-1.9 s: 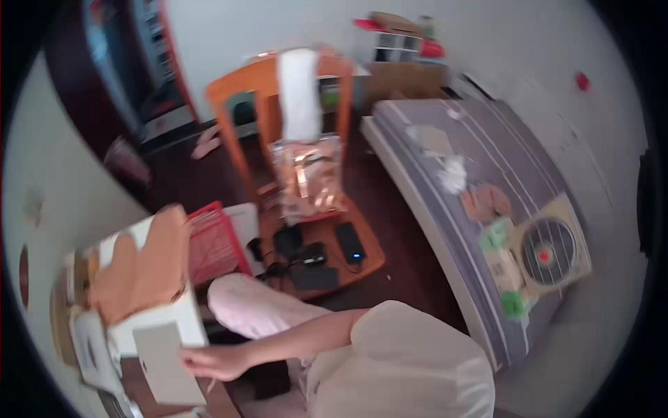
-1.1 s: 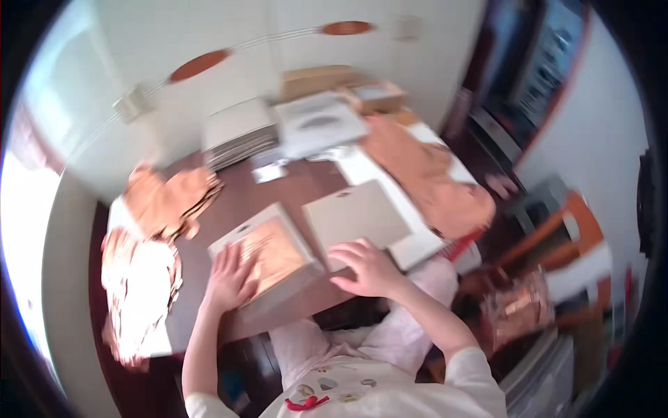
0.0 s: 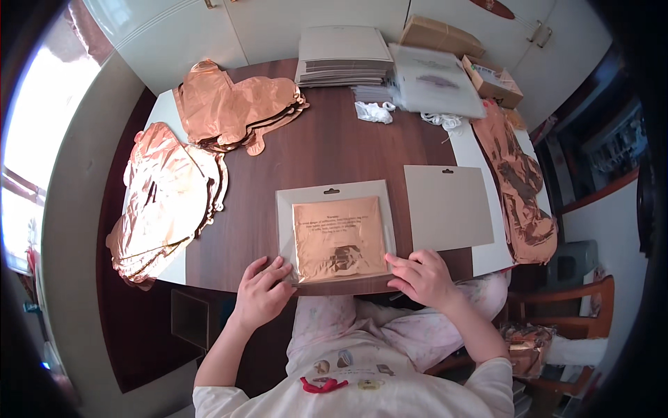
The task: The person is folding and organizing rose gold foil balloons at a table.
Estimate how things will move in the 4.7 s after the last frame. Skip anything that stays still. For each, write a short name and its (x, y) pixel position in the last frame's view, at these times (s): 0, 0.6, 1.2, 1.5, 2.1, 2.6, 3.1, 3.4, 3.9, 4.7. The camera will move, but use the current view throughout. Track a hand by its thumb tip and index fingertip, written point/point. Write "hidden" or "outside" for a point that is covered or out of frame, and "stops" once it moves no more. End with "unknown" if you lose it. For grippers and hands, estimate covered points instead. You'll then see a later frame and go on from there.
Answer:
packaged rose gold balloon in clear sleeve: (334, 236) (334, 233) (335, 228) (338, 245) (504, 315) hidden hidden hidden hidden hidden
thin adhesive liner strip: (396, 297) (397, 302) hidden hidden hidden hidden hidden hidden (282, 309) hidden
left hand: (293, 289)/(285, 287) (282, 268)/(279, 272) (347, 301)/(338, 264) (305, 297)/(298, 274) (364, 311)/(374, 313) (369, 304)/(386, 300) (364, 311)/(376, 305) (426, 351)/(433, 319) (262, 303)/(267, 304) (204, 315)/(205, 318)
right hand: (390, 286)/(397, 270) (389, 254)/(393, 244) (386, 277)/(380, 262) (379, 295)/(380, 289) (518, 338)/(524, 327) (499, 255)/(499, 251) (481, 273)/(483, 276) (451, 345)/(448, 348) (345, 321)/(342, 313) (311, 307)/(301, 304)

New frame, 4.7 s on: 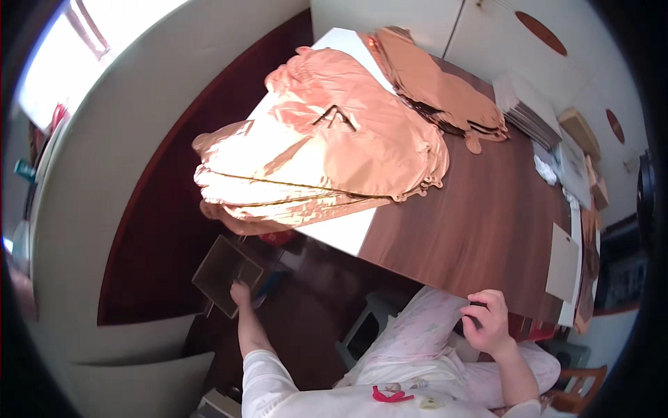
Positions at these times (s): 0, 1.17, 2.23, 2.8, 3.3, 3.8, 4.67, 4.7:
grey cardboard backing card: (563, 261) (563, 261) (560, 267) (550, 292) (564, 112) (518, 96) (534, 100) (534, 100)
dark square waste bin: (228, 275) (311, 289) (319, 289) (465, 333) hidden hidden hidden hidden
left hand: (242, 277)/(239, 280) (341, 292)/(340, 293) (325, 306)/(315, 296) (505, 338)/(530, 318) (540, 100)/(549, 98) (486, 91)/(497, 71) (531, 174)/(532, 163) (531, 174)/(532, 163)
right hand: (467, 317)/(468, 312) (473, 346)/(474, 340) (543, 295)/(560, 272) (531, 323)/(534, 308) unknown

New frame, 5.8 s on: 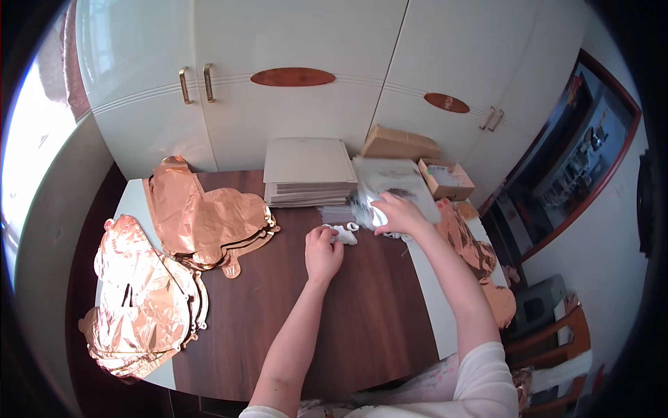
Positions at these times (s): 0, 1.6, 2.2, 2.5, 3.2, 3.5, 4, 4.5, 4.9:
stack of clear printed plastic bags: (394, 190) (393, 191) (392, 191) (392, 192) (392, 191) (393, 192) (392, 190) (391, 191) (419, 164)
right hand: (377, 226)/(375, 203) (388, 229)/(382, 204) (387, 230)/(384, 212) (390, 227)/(383, 210) (386, 225)/(379, 211) (391, 228)/(377, 223) (382, 226)/(379, 219) (394, 215)/(392, 204) (448, 175)/(450, 166)

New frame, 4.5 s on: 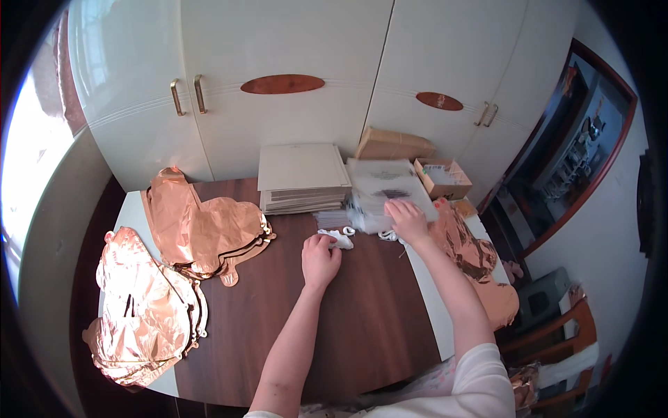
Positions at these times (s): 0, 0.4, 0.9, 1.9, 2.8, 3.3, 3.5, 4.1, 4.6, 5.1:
stack of clear printed plastic bags: (388, 192) (417, 164) (386, 290) (363, 322) (372, 328) (369, 323) (369, 322) (345, 294) (346, 300) (336, 297)
left hand: (334, 247)/(333, 240) (333, 244)/(330, 233) (348, 300)/(347, 282) (326, 326)/(325, 323) (328, 330)/(325, 326) (330, 327)/(324, 320) (331, 327)/(326, 313) (303, 307)/(307, 294) (304, 309)/(319, 297) (303, 314)/(319, 297)
right hand: (392, 216)/(390, 206) (444, 173)/(447, 164) (434, 295)/(429, 296) (394, 323)/(430, 289) (438, 296)/(429, 287) (439, 280)/(435, 282) (436, 275)/(432, 271) (429, 312)/(400, 293) (426, 351)/(392, 310) (389, 342)/(380, 298)

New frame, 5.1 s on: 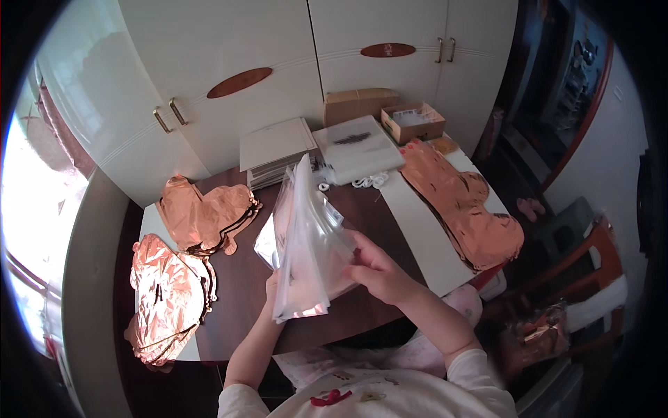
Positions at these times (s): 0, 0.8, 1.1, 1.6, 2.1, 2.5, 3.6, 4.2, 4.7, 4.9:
stack of clear printed plastic bags: (303, 242) (308, 243) (330, 256) (337, 268) (323, 271) (312, 280) (314, 280) stops
single clear printed plastic bag: hidden hidden hidden hidden hidden hidden hidden (297, 286) (293, 280) (286, 275)
left hand: (285, 265)/(302, 250) (290, 265)/(298, 258) (303, 264)/(303, 255) (305, 272)/(294, 260) (278, 289)/(262, 271) (267, 303)/(261, 289) (275, 311)/(259, 291) (259, 301)/(259, 295) (250, 297)/(251, 292) (240, 297)/(241, 289)
right hand: (343, 273)/(331, 233) (362, 254)/(382, 204) (379, 257)/(385, 228) (383, 285)/(390, 259) (349, 298)/(355, 269) (345, 299)/(357, 267) (355, 289)/(356, 263) (334, 278)/(339, 248) (324, 262)/(320, 233) (325, 261)/(319, 231)

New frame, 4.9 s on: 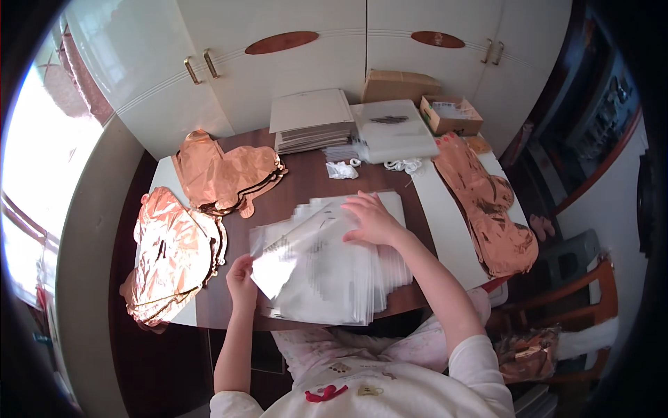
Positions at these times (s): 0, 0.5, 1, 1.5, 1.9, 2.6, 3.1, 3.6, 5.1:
stack of clear printed plastic bags: (336, 258) (330, 263) (330, 263) (330, 263) (330, 263) (330, 263) (336, 257) (342, 256) (358, 250)
single clear printed plastic bag: (301, 248) (289, 249) (298, 254) (300, 249) (282, 245) (316, 284) (310, 269) hidden hidden
left hand: (249, 264)/(251, 256) (247, 261)/(246, 254) (253, 256)/(256, 261) (257, 247)/(255, 252) (278, 216)/(279, 212) (305, 285)/(295, 240) (299, 334)/(301, 293) (285, 288)/(270, 262) (330, 229)/(316, 228)
right hand: (344, 240)/(343, 207) (334, 221)/(331, 211) (339, 219)/(339, 219) (352, 219)/(346, 211) (343, 239)/(347, 180) (345, 285)/(338, 281) (354, 338)/(353, 316) (407, 252)/(411, 232) (385, 261)/(403, 222)

